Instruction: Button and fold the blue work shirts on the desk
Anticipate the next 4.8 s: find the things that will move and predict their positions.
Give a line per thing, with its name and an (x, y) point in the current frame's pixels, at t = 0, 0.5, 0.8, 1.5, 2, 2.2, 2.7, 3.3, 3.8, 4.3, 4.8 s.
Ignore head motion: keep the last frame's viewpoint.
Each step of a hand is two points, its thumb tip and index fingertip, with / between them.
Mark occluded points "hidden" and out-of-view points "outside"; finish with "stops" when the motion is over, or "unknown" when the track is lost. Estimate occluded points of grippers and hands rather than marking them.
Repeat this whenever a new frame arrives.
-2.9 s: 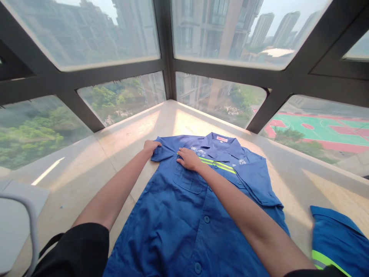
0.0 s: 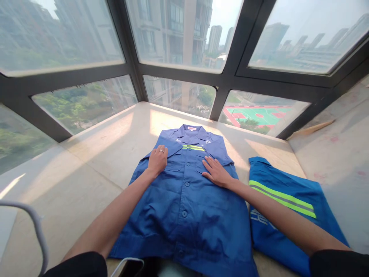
blue work shirt with reflective stripes: (187, 181) (190, 177) (190, 175) (192, 179) (191, 177) (191, 178) (192, 179) (198, 199) (202, 267) (191, 191) (191, 174)
left hand: (168, 156)/(169, 149) (194, 192)/(186, 174) (196, 240)/(194, 202) (170, 233)/(174, 234) (173, 232)/(176, 229) (166, 229)/(168, 232) (155, 236)/(160, 239) (128, 250)/(139, 244) (49, 272)/(80, 230) (164, 154)/(155, 156) (168, 133)/(161, 138)
right hand: (202, 174)/(202, 161) (203, 165)/(203, 155) (200, 180)/(199, 164) (212, 250)/(200, 231) (221, 231)/(211, 222) (221, 225)/(212, 217) (238, 229)/(228, 230) (274, 240)/(256, 234) (337, 270)/(298, 255) (224, 159)/(223, 162) (216, 140)/(221, 144)

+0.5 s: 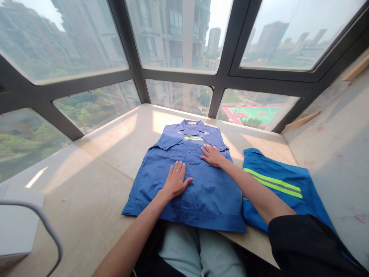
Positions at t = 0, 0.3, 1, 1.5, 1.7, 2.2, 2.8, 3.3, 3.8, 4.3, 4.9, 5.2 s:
blue work shirt with reflective stripes: (189, 168) (189, 164) (190, 166) (189, 164) (188, 164) (189, 163) (191, 171) (188, 195) (189, 176) (189, 164) stops
left hand: (193, 179)/(186, 165) (194, 218)/(192, 187) (171, 208)/(175, 209) (174, 208)/(176, 207) (168, 206)/(170, 209) (159, 206)/(163, 209) (139, 207)/(146, 206) (98, 191)/(110, 178) (165, 145)/(158, 148) (169, 128)/(163, 134) (168, 130)/(165, 133) (185, 142)/(183, 137)
right hand: (201, 157)/(201, 149) (197, 169)/(197, 156) (208, 225)/(197, 209) (215, 207)/(207, 201) (215, 202)/(207, 196) (227, 203)/(220, 205) (249, 198)/(236, 197) (270, 191)/(254, 193) (217, 149)/(217, 152) (212, 134)/(217, 138) (211, 135)/(214, 139) (197, 141)/(198, 137)

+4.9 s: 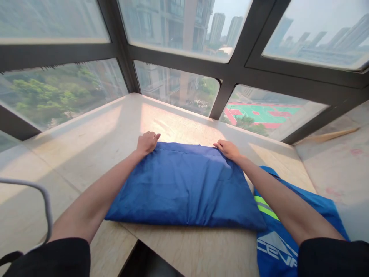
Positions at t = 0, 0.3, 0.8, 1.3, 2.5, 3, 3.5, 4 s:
left hand: (160, 134)/(155, 137) (182, 154)/(179, 144) (172, 155)/(166, 145) (162, 156)/(157, 144) (180, 159)/(172, 148) (177, 219)/(182, 200) (166, 214)/(174, 203) (163, 219)/(167, 201)
right hand: (215, 143)/(217, 148) (197, 152)/(198, 145) (201, 156)/(202, 146) (211, 156)/(214, 147) (201, 165)/(206, 151) (218, 219)/(211, 200) (249, 213)/(240, 210) (214, 227)/(208, 216)

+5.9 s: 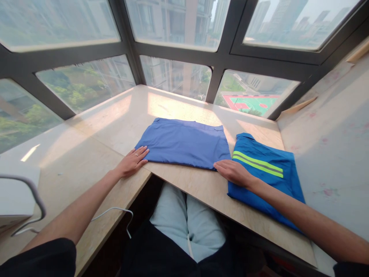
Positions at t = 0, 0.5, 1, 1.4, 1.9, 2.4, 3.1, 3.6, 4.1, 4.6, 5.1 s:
blue work shirt with reflective stripes: (184, 143) (184, 143) (176, 142) (175, 144) (175, 148) (174, 150) (172, 150) (172, 150) (180, 149) (186, 144) (200, 141)
left hand: (147, 160)/(150, 151) (146, 160)/(149, 150) (141, 148)/(139, 145) (140, 149)/(136, 143) (138, 153)/(135, 149) (117, 161)/(114, 161) (130, 151)/(127, 154) (126, 154)/(122, 151) (170, 155)/(179, 141) (167, 156)/(171, 145) (208, 160)/(217, 158)
right hand: (219, 170)/(213, 168) (231, 166)/(231, 170) (209, 164)/(204, 152) (191, 174)/(192, 158) (197, 180)/(195, 163) (183, 157)/(184, 150) (165, 141)/(169, 134) (155, 129)/(157, 129) (163, 125)/(166, 121) (177, 113)/(179, 111) (206, 116)/(208, 116)

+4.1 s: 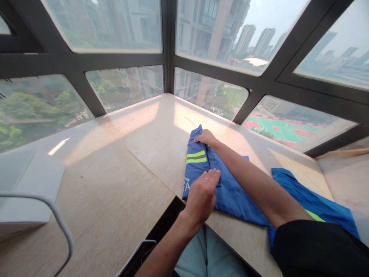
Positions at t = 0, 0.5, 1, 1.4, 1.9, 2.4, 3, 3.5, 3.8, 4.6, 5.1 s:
blue work shirt with reflective stripes: (214, 175) (228, 174) (240, 172) (233, 178) (235, 178) (237, 179) (233, 181) (228, 185) (225, 187) stops
left hand: (209, 184)/(223, 170) (210, 188)/(219, 177) (258, 204)/(268, 203) (250, 215)/(257, 216) (266, 229)/(267, 218) (217, 195)/(218, 175) (206, 199)/(218, 199) (207, 188)/(208, 184) (218, 165)/(214, 153) (218, 166)/(213, 154) (213, 168)/(208, 158)
right hand: (194, 142)/(198, 137) (214, 133)/(217, 132) (245, 142)/(248, 143) (248, 160)/(247, 160) (250, 161)/(248, 154) (228, 180)/(234, 166) (228, 186)/(231, 173) (221, 188)/(224, 176) (221, 166)/(227, 155) (224, 165)/(231, 157) (225, 165)/(231, 157)

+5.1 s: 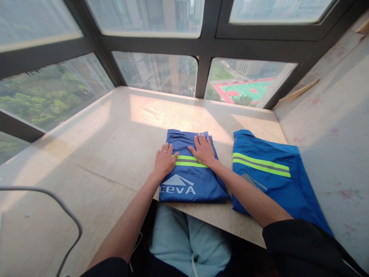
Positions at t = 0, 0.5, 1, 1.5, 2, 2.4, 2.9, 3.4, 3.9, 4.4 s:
blue work shirt with reflective stripes: (191, 166) (192, 165) (191, 165) (190, 165) (191, 165) (191, 165) (190, 166) (189, 167) (186, 168) (184, 172)
left hand: (177, 154)/(172, 145) (180, 196)/(177, 177) (164, 202)/(161, 189) (158, 204)/(158, 198) (158, 204)/(162, 195) (165, 188)/(158, 187) (168, 196)/(162, 199) (164, 193)/(163, 200) (171, 187)/(163, 178) (161, 197)/(163, 198)
right hand: (189, 147)/(195, 136) (189, 147)/(195, 137) (189, 147)/(195, 137) (190, 147)/(195, 137) (193, 146)/(194, 138) (197, 145)/(192, 144) (197, 147)/(193, 146) (193, 160)/(193, 151) (194, 187)/(196, 170) (209, 187)/(204, 175)

